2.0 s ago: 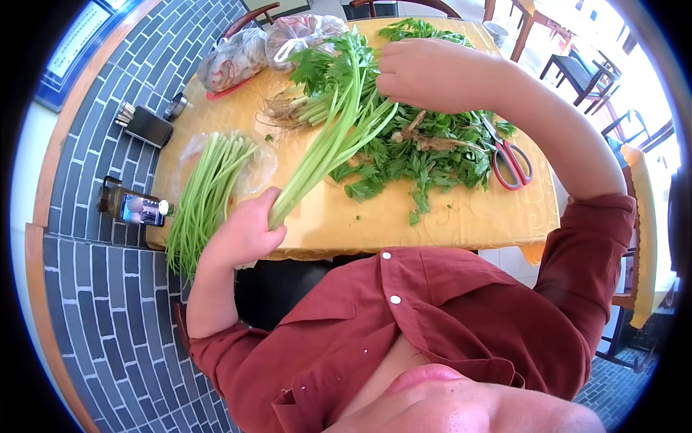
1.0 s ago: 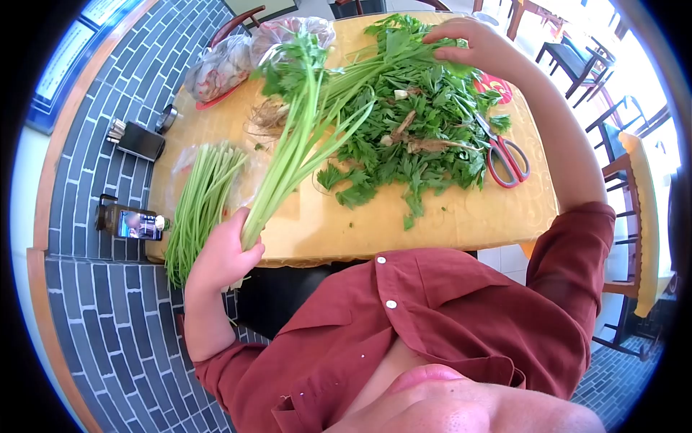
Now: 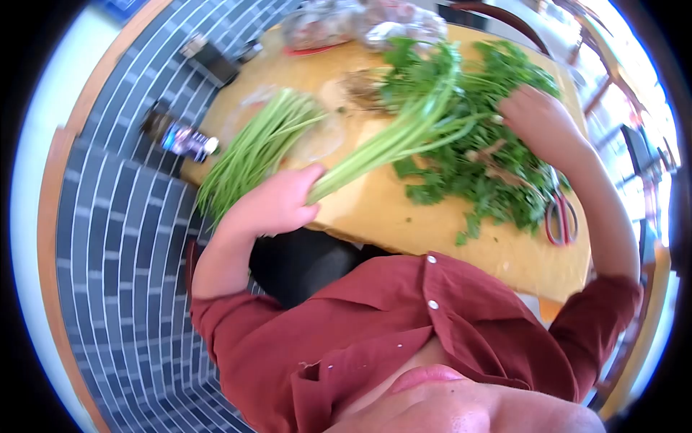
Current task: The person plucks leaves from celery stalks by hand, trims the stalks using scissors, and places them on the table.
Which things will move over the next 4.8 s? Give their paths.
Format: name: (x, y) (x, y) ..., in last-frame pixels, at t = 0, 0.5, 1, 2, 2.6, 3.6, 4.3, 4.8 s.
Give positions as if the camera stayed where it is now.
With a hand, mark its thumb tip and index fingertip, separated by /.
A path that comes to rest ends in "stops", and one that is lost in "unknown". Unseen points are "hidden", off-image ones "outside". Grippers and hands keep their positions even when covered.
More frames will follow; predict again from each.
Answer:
leafy celery bunch: (400, 137) (383, 146) (404, 142) (409, 142) (403, 141) (393, 149) (413, 153) (409, 164)
left hand: (314, 205)/(319, 180) (309, 209)/(317, 184) (319, 208)/(322, 183) (317, 214)/(320, 187) (316, 212)/(318, 187) (309, 213)/(316, 187) (314, 211)/(317, 191) (309, 218)/(315, 193)
right hand: (515, 121)/(508, 110) (505, 122)/(501, 112) (529, 98)/(525, 108) (477, 88)/(475, 75) (490, 89)/(490, 77) (499, 123)/(492, 111) (520, 88)/(509, 68) (460, 123)/(455, 112)

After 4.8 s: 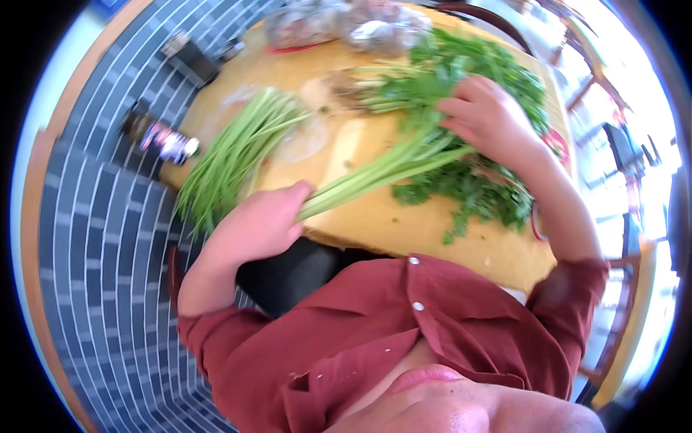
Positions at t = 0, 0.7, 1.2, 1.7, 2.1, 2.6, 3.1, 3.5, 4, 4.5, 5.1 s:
leafy celery bunch: (400, 162) (393, 164) (395, 152) (394, 154) (403, 152) (403, 154) (391, 155) (395, 155) (394, 153) (347, 146) (363, 148)
left hand: (298, 220)/(304, 194) (302, 223)/(308, 202) (297, 219)/(301, 193) (297, 219)/(300, 194) (300, 217)/(303, 194) (297, 219)/(301, 192) (288, 220)/(291, 196) (291, 216)/(295, 196) (288, 217)/(293, 195) (259, 214)/(261, 191) (262, 218)/(265, 197)
right hand: (452, 121)/(447, 110) (454, 95)/(442, 76) (475, 105)/(469, 92) (470, 107)/(470, 95) (472, 110)/(467, 98) (518, 84)/(511, 61) (482, 94)/(482, 86) (492, 97)/(488, 92) (512, 95)/(491, 80) (537, 138)/(526, 130) (529, 132)/(531, 128)

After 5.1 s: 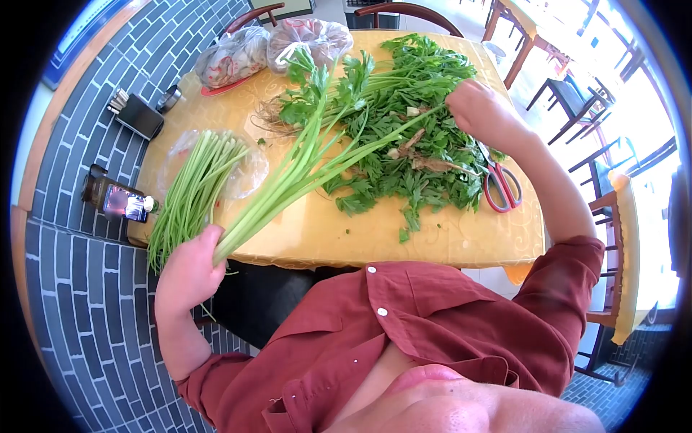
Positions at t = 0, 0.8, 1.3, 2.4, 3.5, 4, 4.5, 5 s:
leafy celery bunch: (297, 171) (319, 178) (324, 173) (317, 191) (315, 187) (318, 179) (314, 185) (304, 195)
left hand: (220, 258)/(218, 238) (227, 260)/(226, 239) (230, 255)/(233, 231) (222, 258)/(225, 241) (226, 254)/(231, 239) (214, 260)/(219, 234) (212, 255)/(215, 244) (216, 259)/(216, 247)
right hand: (456, 111)/(458, 106) (382, 134)/(377, 122) (397, 117)/(394, 115) (392, 133)/(370, 128) (413, 114)/(408, 105) (448, 53)/(434, 38) (425, 101)/(399, 93) (416, 86)/(401, 73)

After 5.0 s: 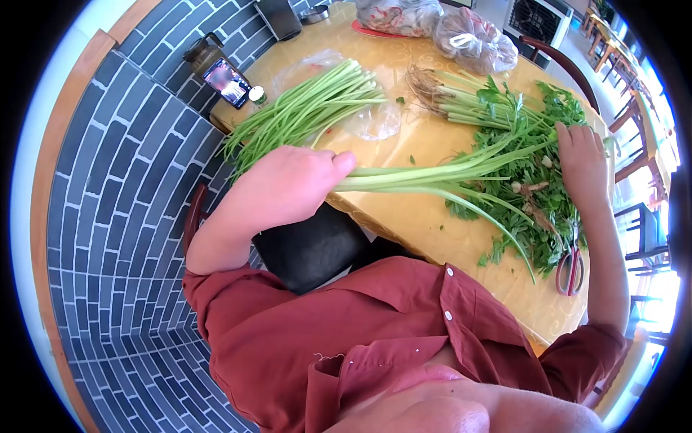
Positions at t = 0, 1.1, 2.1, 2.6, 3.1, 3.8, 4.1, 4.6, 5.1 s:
leafy celery bunch: (447, 176) (447, 167) (448, 183) (454, 182) (460, 166) (464, 167) (453, 174) stops
right hand: (568, 147)/(564, 128) (573, 172)/(576, 170) (582, 132)/(579, 115) (592, 139)/(596, 139) (590, 145)/(595, 124) (575, 135)/(569, 121) (575, 144)/(576, 139) (589, 165)/(592, 129) (592, 142)/(585, 126)

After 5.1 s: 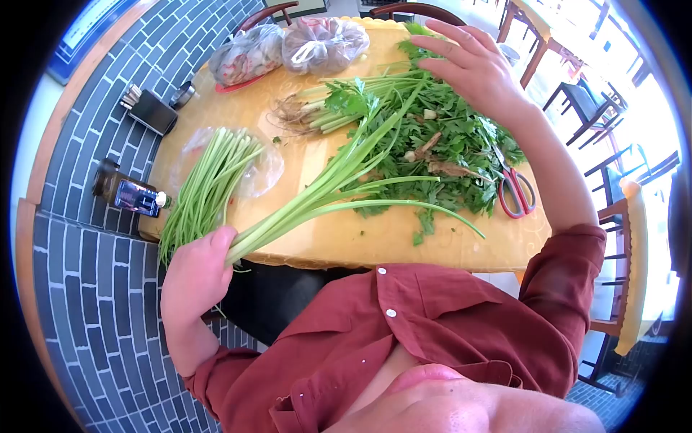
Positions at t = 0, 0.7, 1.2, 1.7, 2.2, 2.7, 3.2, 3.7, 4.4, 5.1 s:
leafy celery bunch: (330, 186) (314, 194) (319, 192) (335, 190) (317, 199) (318, 199) (327, 191) (331, 188) (338, 187) (336, 194)
right hand: (451, 70)/(434, 59) (460, 89)/(453, 82) (475, 79)/(468, 58) (384, 118)/(368, 109) (378, 117)/(372, 104) (374, 110)/(377, 100) (358, 104)/(371, 84) (363, 110)/(364, 89) (406, 77)/(390, 49) (379, 86)/(366, 79)

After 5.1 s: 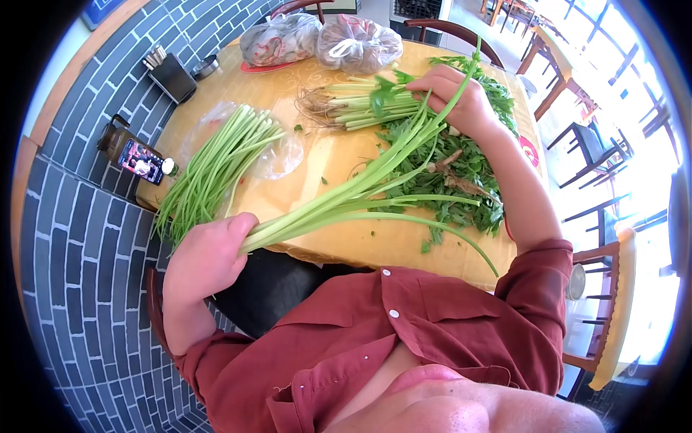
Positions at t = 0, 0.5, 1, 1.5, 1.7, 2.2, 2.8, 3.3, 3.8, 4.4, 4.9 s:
leafy celery bunch: (362, 189) (365, 189) (363, 190) (355, 187) (341, 186) (353, 184) (375, 181) (328, 175) stops
left hand: (240, 249)/(248, 227) (240, 249)/(248, 226) (238, 250)/(246, 226) (235, 249)/(242, 229) (228, 252)/(233, 233) (242, 246)/(249, 225) (247, 241)/(256, 218) (232, 246)/(236, 219) (245, 244)/(248, 215) (246, 247)/(249, 221) (247, 252)/(249, 222)
right hand: (421, 95)/(411, 86) (414, 91)/(418, 78) (416, 96)/(419, 86) (421, 102)/(419, 93) (444, 113)/(437, 104) (463, 94)/(465, 101) (435, 97)/(424, 67) (464, 87)/(455, 82) (437, 119)/(430, 104) (401, 150)/(399, 120) (401, 134)/(384, 105)

